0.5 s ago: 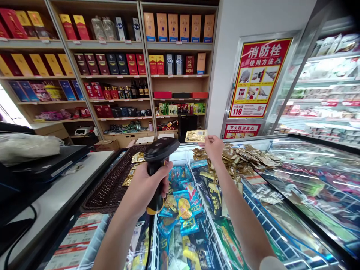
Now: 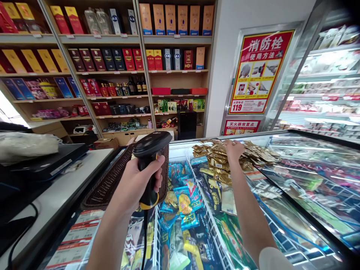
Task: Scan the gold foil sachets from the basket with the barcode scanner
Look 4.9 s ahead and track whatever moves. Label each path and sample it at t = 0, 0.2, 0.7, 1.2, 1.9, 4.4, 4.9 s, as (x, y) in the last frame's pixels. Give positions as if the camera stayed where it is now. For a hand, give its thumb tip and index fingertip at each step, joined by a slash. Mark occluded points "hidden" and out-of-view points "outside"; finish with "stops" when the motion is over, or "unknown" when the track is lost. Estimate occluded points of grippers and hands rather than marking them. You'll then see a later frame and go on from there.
black barcode scanner: (150, 161) (141, 161) (118, 161) (121, 162) (147, 161) (110, 163) (97, 163)
gold foil sachet: hidden hidden (139, 159) (139, 169) (182, 131) hidden hidden
left hand: (168, 159)/(158, 170) (156, 156)/(150, 166) (138, 157)/(129, 166) (142, 156)/(133, 166) (164, 156)/(154, 166) (131, 157)/(125, 166) (120, 158)/(111, 171)
right hand: (230, 141)/(230, 141) (204, 138)/(202, 139) unknown

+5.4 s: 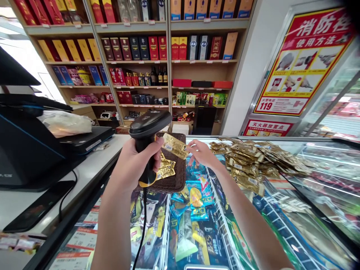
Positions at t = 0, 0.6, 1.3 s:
black barcode scanner: (148, 141) (172, 146) (176, 151)
gold foil sachet: (175, 146) (204, 136) (207, 128)
left hand: (167, 140)/(159, 148) (188, 146)/(180, 152) (193, 150)/(183, 157)
right hand: (185, 149)/(187, 149) (214, 133)/(213, 136) (222, 127)/(221, 129)

